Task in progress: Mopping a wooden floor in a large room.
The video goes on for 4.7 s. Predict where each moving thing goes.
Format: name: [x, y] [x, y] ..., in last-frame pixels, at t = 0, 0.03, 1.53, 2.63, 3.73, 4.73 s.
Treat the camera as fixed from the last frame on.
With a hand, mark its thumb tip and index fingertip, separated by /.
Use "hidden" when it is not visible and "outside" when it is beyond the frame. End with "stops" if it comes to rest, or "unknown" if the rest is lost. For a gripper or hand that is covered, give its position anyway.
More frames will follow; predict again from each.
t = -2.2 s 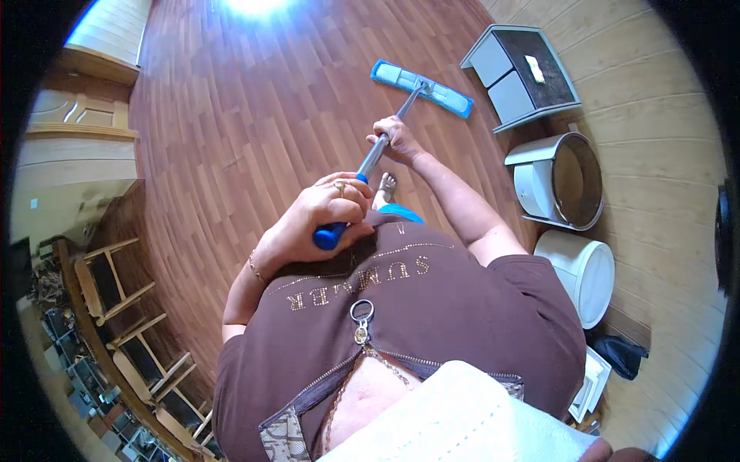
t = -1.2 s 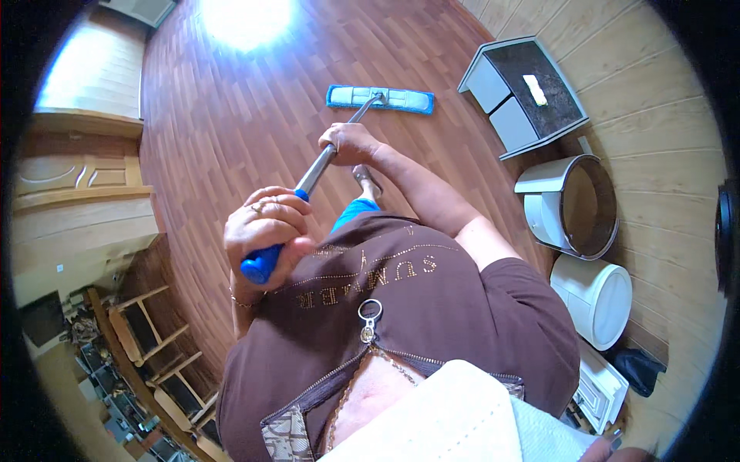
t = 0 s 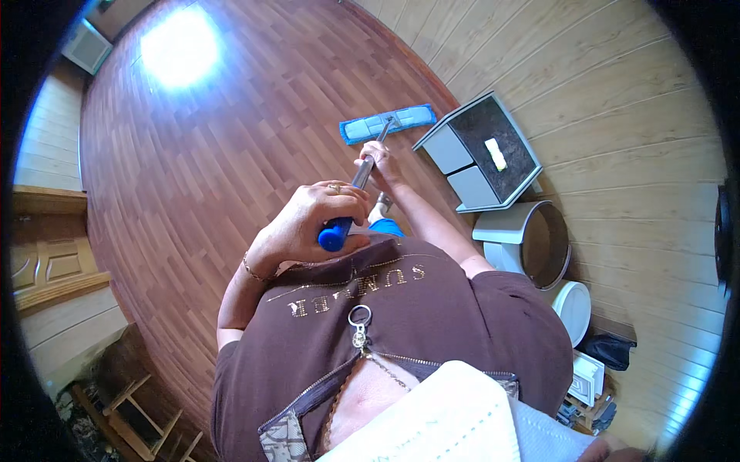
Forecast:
blue flat mop with metal handle: [371, 159] [370, 157] [390, 56] outside outside outside
left hand: [362, 245]/[359, 226] [362, 236]/[360, 218] [476, 68]/[450, 52] outside outside outside
right hand: [356, 164]/[363, 162] [356, 162]/[363, 160] [351, 95]/[351, 93] [345, 28]/[360, 33] [322, 15]/[318, 14] [335, 3]/[334, 2]

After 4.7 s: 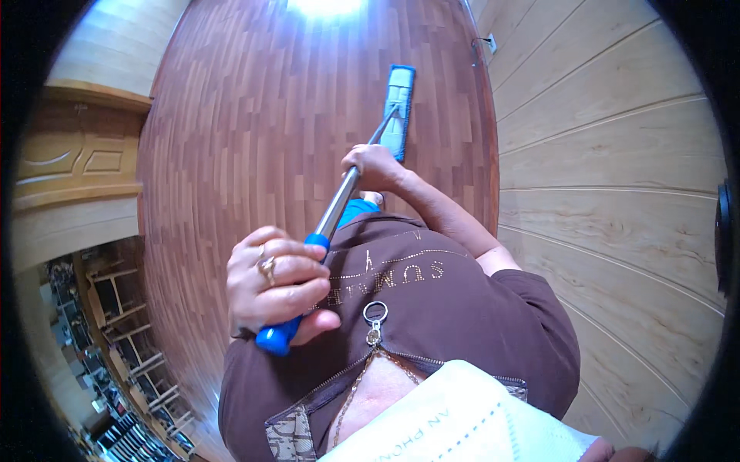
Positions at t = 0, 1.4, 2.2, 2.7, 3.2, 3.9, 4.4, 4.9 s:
blue flat mop with metal handle: [358, 165] [262, 64] [307, 24] outside outside outside outside outside
left hand: [347, 324]/[324, 288] [220, 80]/[206, 85] [273, 30]/[261, 26] outside outside outside outside outside
right hand: [350, 180]/[351, 176] [293, 94]/[289, 88] [327, 59]/[326, 56] [386, 24]/[394, 23] [334, 32]/[332, 27] [326, 17]/[323, 15] outside outside

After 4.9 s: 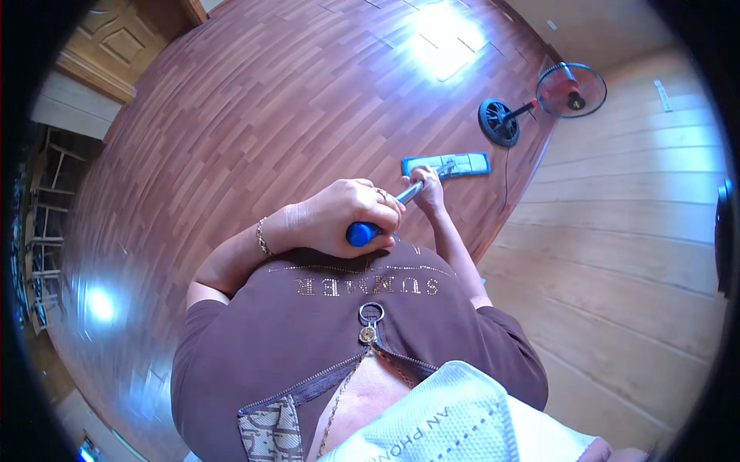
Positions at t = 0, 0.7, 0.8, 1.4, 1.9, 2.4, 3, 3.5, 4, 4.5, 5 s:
blue flat mop with metal handle: [417, 186] [284, 57] [248, 62] [134, 97] [170, 134] [171, 241] [205, 298] [213, 241] [229, 202] [191, 227] [166, 253]
left hand: [387, 249]/[382, 241] [292, 7]/[267, 8] outside/[225, 6] [187, 32]/[171, 36] [213, 115]/[207, 122] [196, 208]/[198, 223] [214, 271]/[221, 284] [237, 211]/[235, 219] [259, 175]/[255, 180] [217, 199]/[213, 204] [185, 229]/[184, 234]
right hand: [404, 180]/[411, 180] [297, 100]/[299, 97] [265, 111]/[273, 106] [170, 20]/[156, 30] [185, 12]/[200, 23] [169, 192]/[166, 189] [201, 257]/[200, 252] [230, 221]/[236, 207] [257, 204]/[267, 185] [201, 218]/[200, 204] [167, 233]/[160, 224]

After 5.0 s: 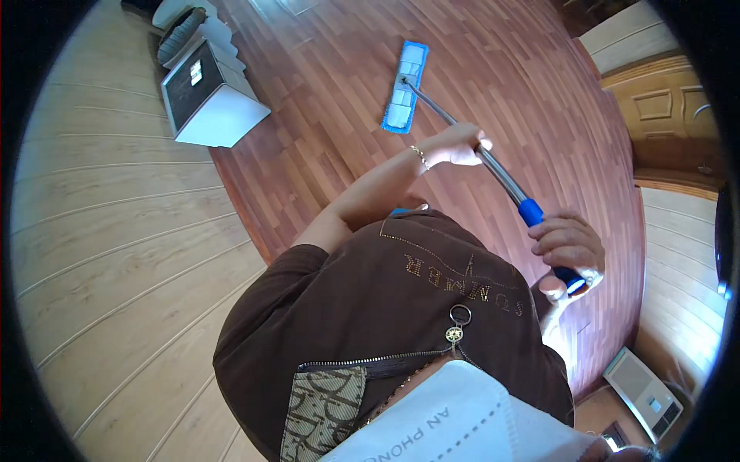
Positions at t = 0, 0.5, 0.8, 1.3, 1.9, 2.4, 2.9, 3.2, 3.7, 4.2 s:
blue flat mop with metal handle: [475, 146] [379, 92] [321, 59] [292, 43] [381, 97] [439, 194] [451, 165] [440, 103] [368, 21] [292, 26]
left hand: [479, 157]/[475, 152] [399, 106]/[378, 105] [350, 76]/[332, 79] [322, 62]/[304, 63] [401, 149]/[390, 133] [412, 235]/[430, 220] [450, 190]/[449, 183] [452, 141]/[443, 124] [394, 53]/[379, 47] [321, 43]/[303, 47]
right hand: [534, 300]/[550, 257] [439, 167]/[444, 132] [355, 78]/[364, 79] [292, 62]/[292, 62] [267, 213]/[317, 194] [303, 338]/[338, 342] [350, 249]/[383, 260] [405, 172]/[419, 175] [360, 37]/[366, 40] [303, 28]/[305, 25]

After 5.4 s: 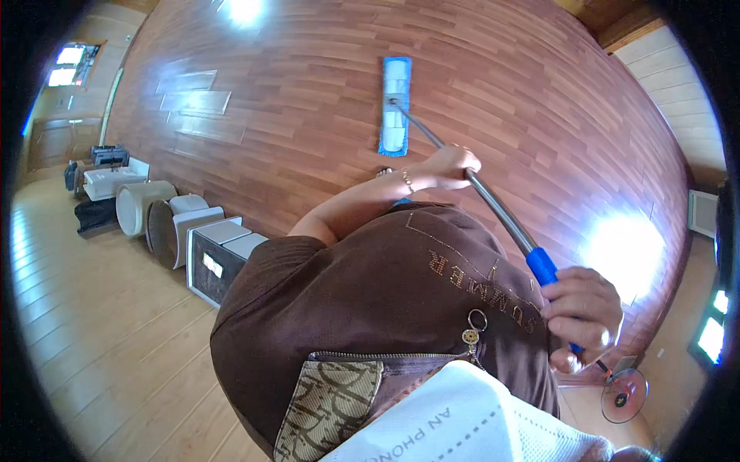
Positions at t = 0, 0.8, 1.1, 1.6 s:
blue flat mop with metal handle: [462, 169] [394, 96] [325, 97] [283, 138]
left hand: [479, 180]/[462, 173] [413, 110]/[403, 106] [352, 108]/[338, 106] [310, 140]/[298, 146]
right hand: [544, 369]/[555, 325] [422, 185]/[424, 173] [362, 152]/[358, 145] [326, 148]/[322, 146]

